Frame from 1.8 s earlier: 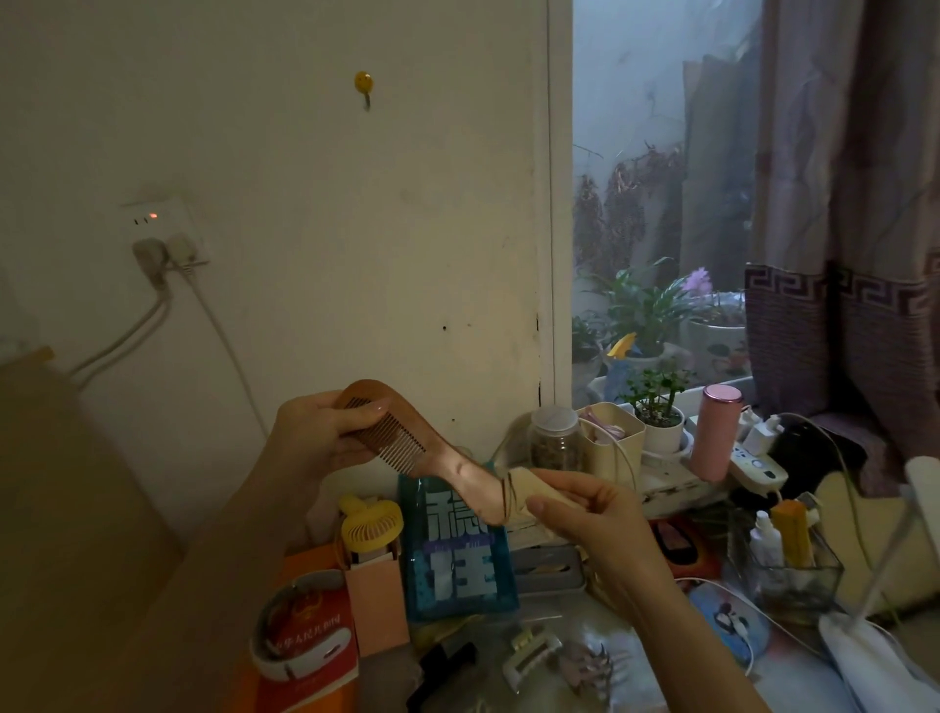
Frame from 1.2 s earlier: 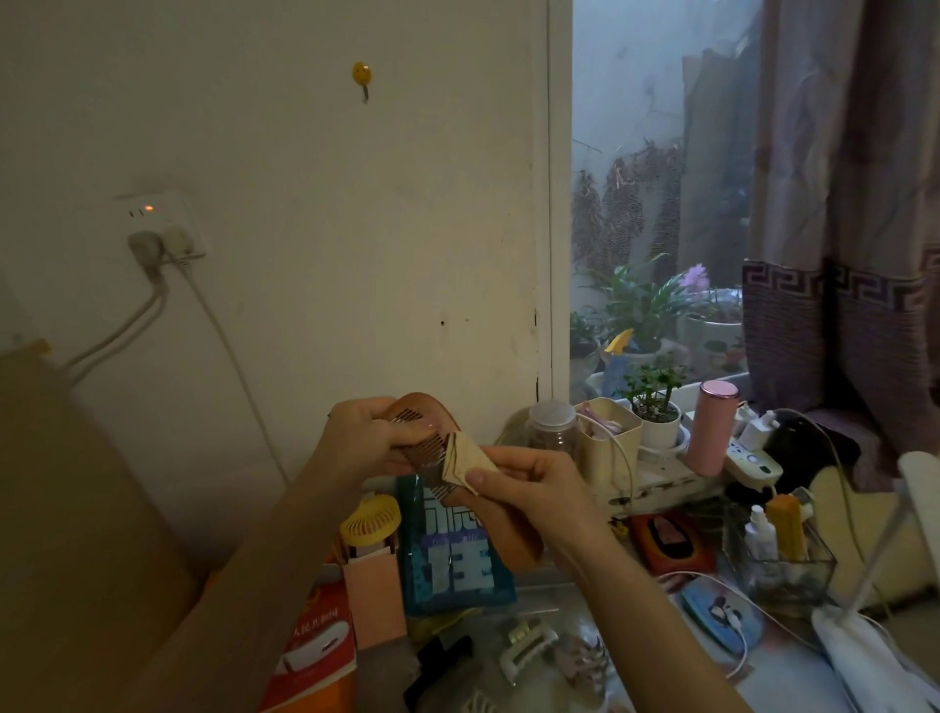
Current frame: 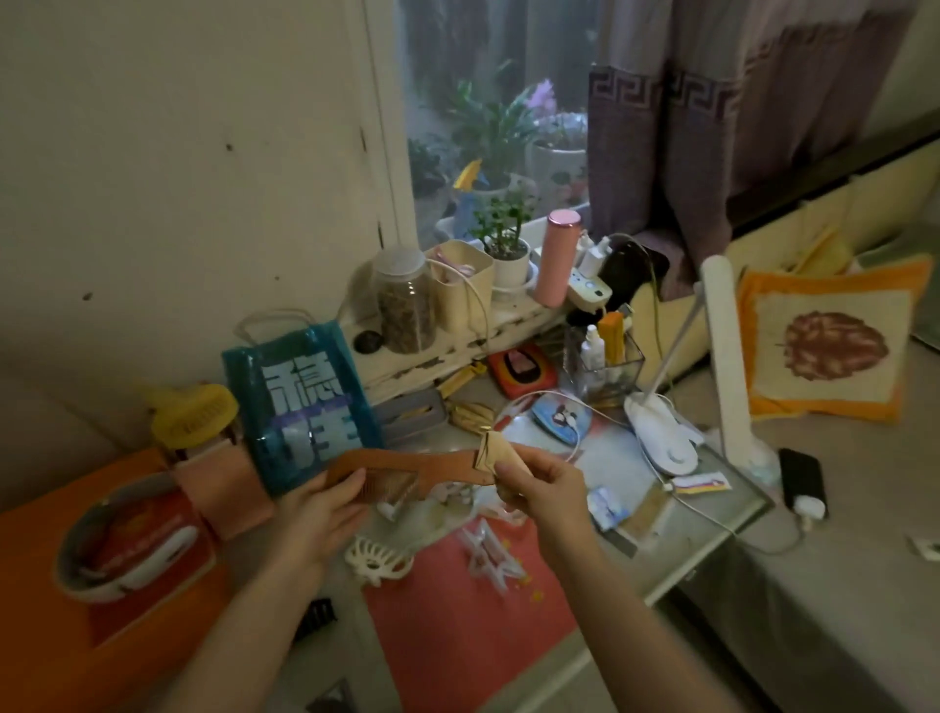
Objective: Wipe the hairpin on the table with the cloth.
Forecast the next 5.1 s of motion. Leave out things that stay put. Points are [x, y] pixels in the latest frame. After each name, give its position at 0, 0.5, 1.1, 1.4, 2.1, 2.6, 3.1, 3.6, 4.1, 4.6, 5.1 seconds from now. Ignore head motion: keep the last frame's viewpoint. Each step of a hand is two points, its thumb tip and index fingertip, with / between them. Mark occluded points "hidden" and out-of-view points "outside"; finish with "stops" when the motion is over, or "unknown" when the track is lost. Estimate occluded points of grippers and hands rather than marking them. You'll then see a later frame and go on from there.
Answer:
brown wooden comb: [419, 470] [575, 499] [618, 498] [617, 506] [619, 502] [617, 507] [617, 507] [617, 507] [617, 507] [617, 507] hidden
folded beige cloth: [498, 456] [632, 476] [652, 468] [651, 474] [648, 475] [636, 480] [621, 491] [614, 488] [587, 446] [582, 341] [595, 172]
translucent triangular hair clip: [492, 513] [492, 513] [492, 513] [492, 513] [492, 513] [492, 513] [518, 525] [516, 514] [491, 442] [504, 360] [512, 254]
left hand: [370, 473]/[366, 462] [534, 522]/[525, 507] [589, 528]/[574, 518] [592, 527]/[578, 518] [594, 536]/[571, 527] [565, 523]/[544, 507] [535, 513]/[510, 481] [534, 501]/[510, 479] [530, 432]/[503, 418] [521, 333]/[519, 332] [533, 219]/[534, 216]
right hand: [497, 467]/[494, 451] [634, 483]/[632, 473] [652, 472]/[653, 461] [650, 476]/[650, 468] [650, 475]/[647, 466] [635, 477]/[632, 472] [623, 493]/[617, 485] [616, 493]/[613, 482] [588, 447]/[585, 439] [589, 344]/[579, 333] [608, 187]/[599, 156]

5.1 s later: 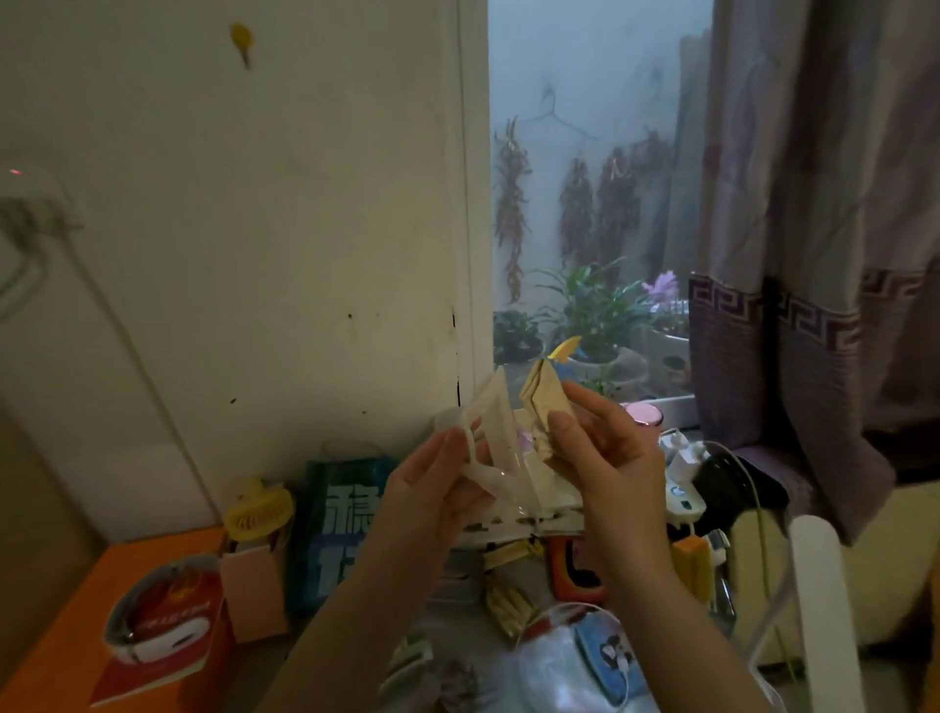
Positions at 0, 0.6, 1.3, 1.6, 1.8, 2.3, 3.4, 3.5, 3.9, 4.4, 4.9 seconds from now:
folded beige cloth: [545, 400] [526, 345] [556, 363] [549, 364] [529, 386] [532, 426] [563, 369] [559, 360] [547, 371] [528, 415] [557, 423]
translucent triangular hair clip: [495, 445] [502, 404] [530, 410] [528, 406] [509, 378] [506, 374] [529, 436] [528, 436] [528, 409] [499, 397] [518, 405]
left hand: [463, 435]/[490, 424] [467, 390]/[493, 363] [513, 407]/[514, 374] [511, 411]/[506, 372] [495, 394]/[500, 362] [508, 380]/[501, 360] [509, 412]/[515, 390] [510, 411]/[517, 391] [503, 398]/[507, 378] [479, 399]/[483, 378] [513, 417]/[498, 384]
right hand: [552, 418]/[556, 383] [529, 358]/[526, 335] [546, 366]/[558, 348] [548, 379]/[551, 348] [531, 407]/[537, 367] [532, 448]/[538, 405] [570, 369]/[561, 342] [564, 369]/[559, 342] [546, 395]/[533, 368] [530, 441]/[528, 403] [556, 446]/[543, 419]

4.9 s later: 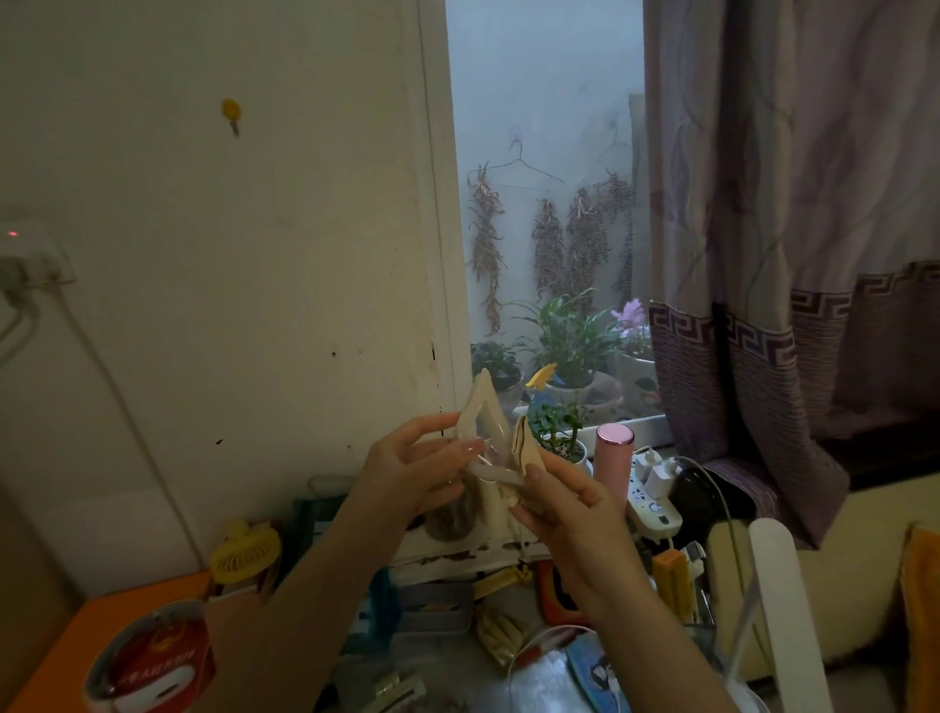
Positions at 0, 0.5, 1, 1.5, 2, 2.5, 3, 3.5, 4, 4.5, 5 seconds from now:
folded beige cloth: [524, 448] [525, 459] [559, 433] [563, 428] [547, 436] [534, 446] [539, 456] [540, 464] [542, 477] [537, 480] [546, 487]
translucent triangular hair clip: [488, 434] [485, 458] [494, 444] [520, 471] [515, 460] [503, 483] [501, 485] [499, 480] [494, 486] [497, 487] [507, 491]
left hand: [482, 444]/[470, 417] [478, 407]/[480, 401] [463, 407]/[464, 402] [491, 472]/[479, 467] [486, 474]/[500, 463] [503, 478]/[516, 469] [509, 487]/[511, 470] [499, 474]/[518, 462] [481, 480]/[503, 469] [498, 484]/[500, 462] [513, 496]/[506, 468]
right hand: [524, 469]/[512, 446] [532, 476]/[516, 453] [556, 453]/[548, 428] [572, 431]/[561, 424] [549, 441]/[548, 426] [536, 458]/[534, 439] [542, 468]/[537, 449] [536, 471]/[524, 464] [545, 491]/[531, 477] [547, 479]/[543, 462] [533, 483]/[535, 467]

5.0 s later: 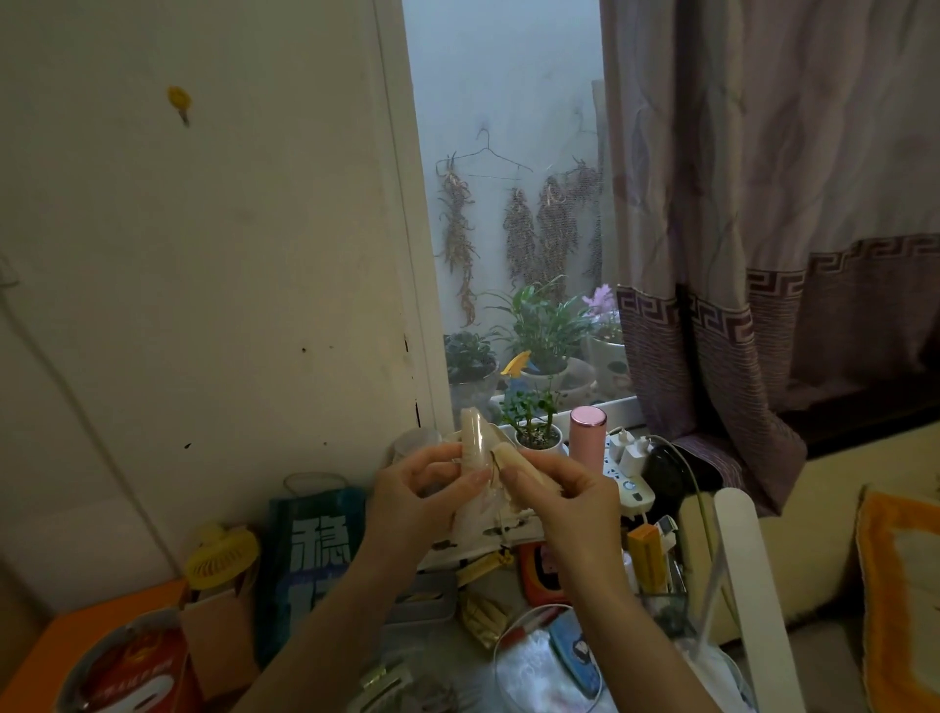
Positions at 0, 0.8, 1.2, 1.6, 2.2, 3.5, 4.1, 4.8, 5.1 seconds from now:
folded beige cloth: [517, 468] [515, 471] [517, 468] [502, 478] [507, 489] [525, 485] [523, 493] [520, 518] [525, 526]
translucent triangular hair clip: [479, 473] [476, 480] [465, 468] [465, 471] [470, 481] [472, 528] [491, 523] [491, 513] [490, 510]
left hand: [484, 478]/[478, 451] [471, 440]/[461, 433] [451, 434]/[446, 432] [452, 455]/[451, 445] [449, 467]/[448, 452] [474, 482]/[478, 498] [474, 496]/[481, 502] [483, 516]/[493, 518] [478, 517]/[480, 513]
right hand: [505, 464]/[506, 449] [508, 478]/[508, 465] [513, 477]/[506, 469] [499, 481]/[497, 471] [502, 503]/[501, 484] [532, 493]/[514, 481] [523, 497]/[506, 491] [515, 538]/[506, 515] [518, 551]/[512, 525]

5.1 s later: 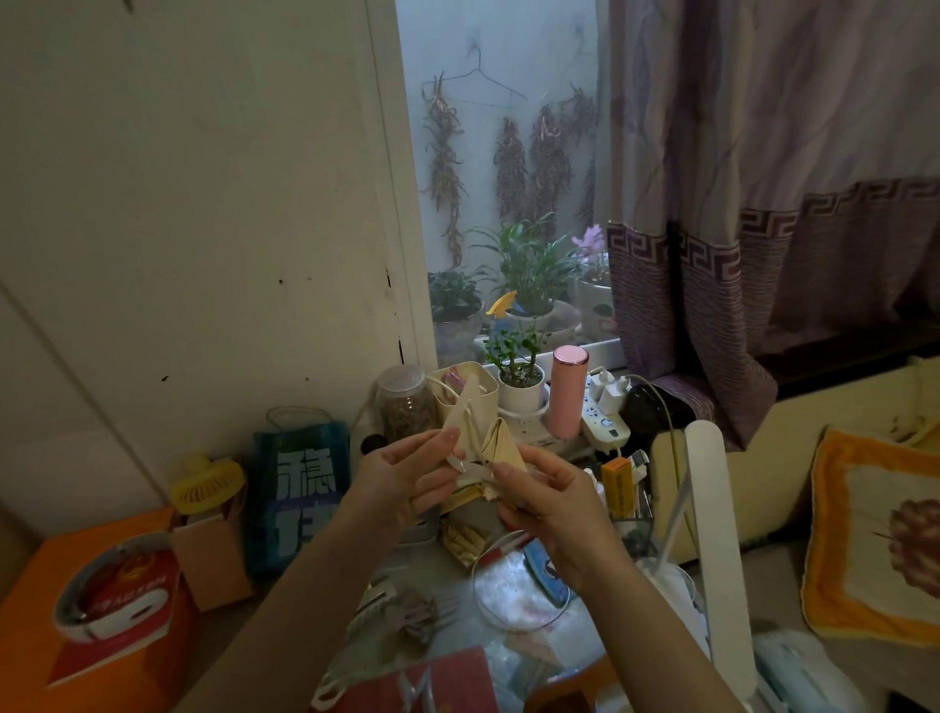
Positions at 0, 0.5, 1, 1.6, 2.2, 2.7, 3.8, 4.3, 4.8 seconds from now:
folded beige cloth: [502, 448] [507, 456] [529, 435] [510, 430] [510, 431] [515, 458] [616, 610] [624, 643] [619, 650]
translucent triangular hair clip: [468, 434] [466, 448] [471, 441] [462, 429] [481, 453] [490, 479] [563, 652] [581, 677] [589, 677]
left hand: [456, 439]/[459, 437] [465, 413]/[462, 376] [445, 407]/[449, 399] [427, 413]/[428, 414] [456, 458]/[448, 455] [471, 491]/[477, 471] [552, 658]/[550, 643] [565, 672]/[562, 660] [572, 676]/[563, 659]
right hand: [495, 471]/[490, 448] [500, 476]/[494, 454] [524, 441]/[514, 430] [504, 448]/[506, 416] [503, 441]/[507, 425] [513, 467]/[510, 458] [614, 605]/[610, 605] [622, 638]/[619, 637] [619, 641]/[615, 642]

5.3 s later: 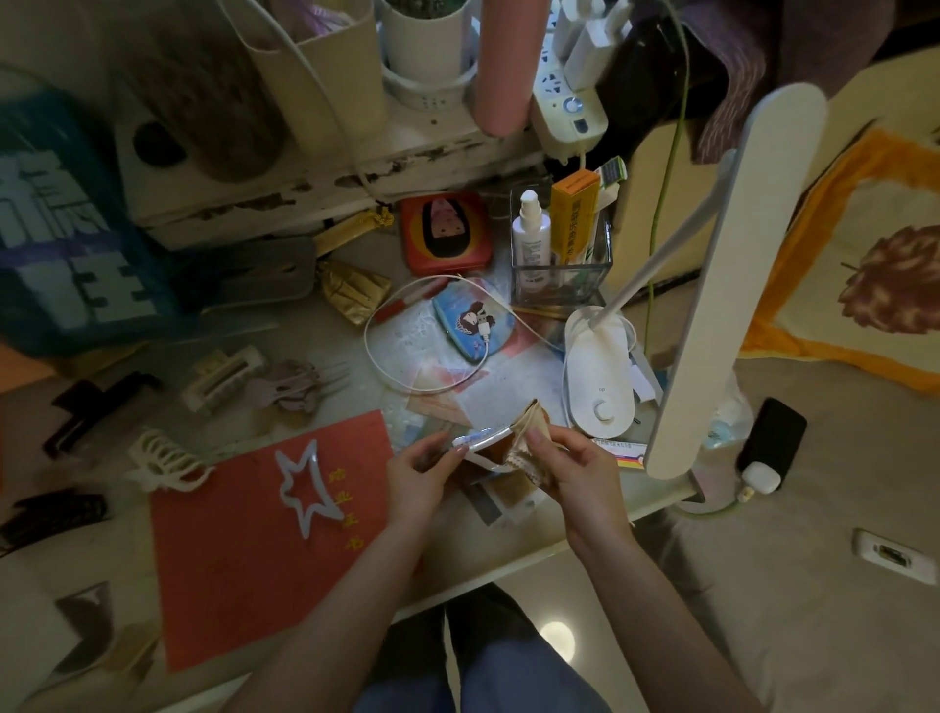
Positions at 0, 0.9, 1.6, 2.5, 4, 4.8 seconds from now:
folded beige cloth: [529, 438] [363, 466] [139, 467] outside outside outside
pale blue star hair clip: [307, 488] [297, 494] [16, 462] outside hidden hidden
left hand: [461, 447]/[449, 429] [294, 482]/[288, 485] outside outside unknown
right hand: [528, 432]/[522, 425] [357, 465]/[353, 466] [139, 455]/[128, 461] outside outside outside

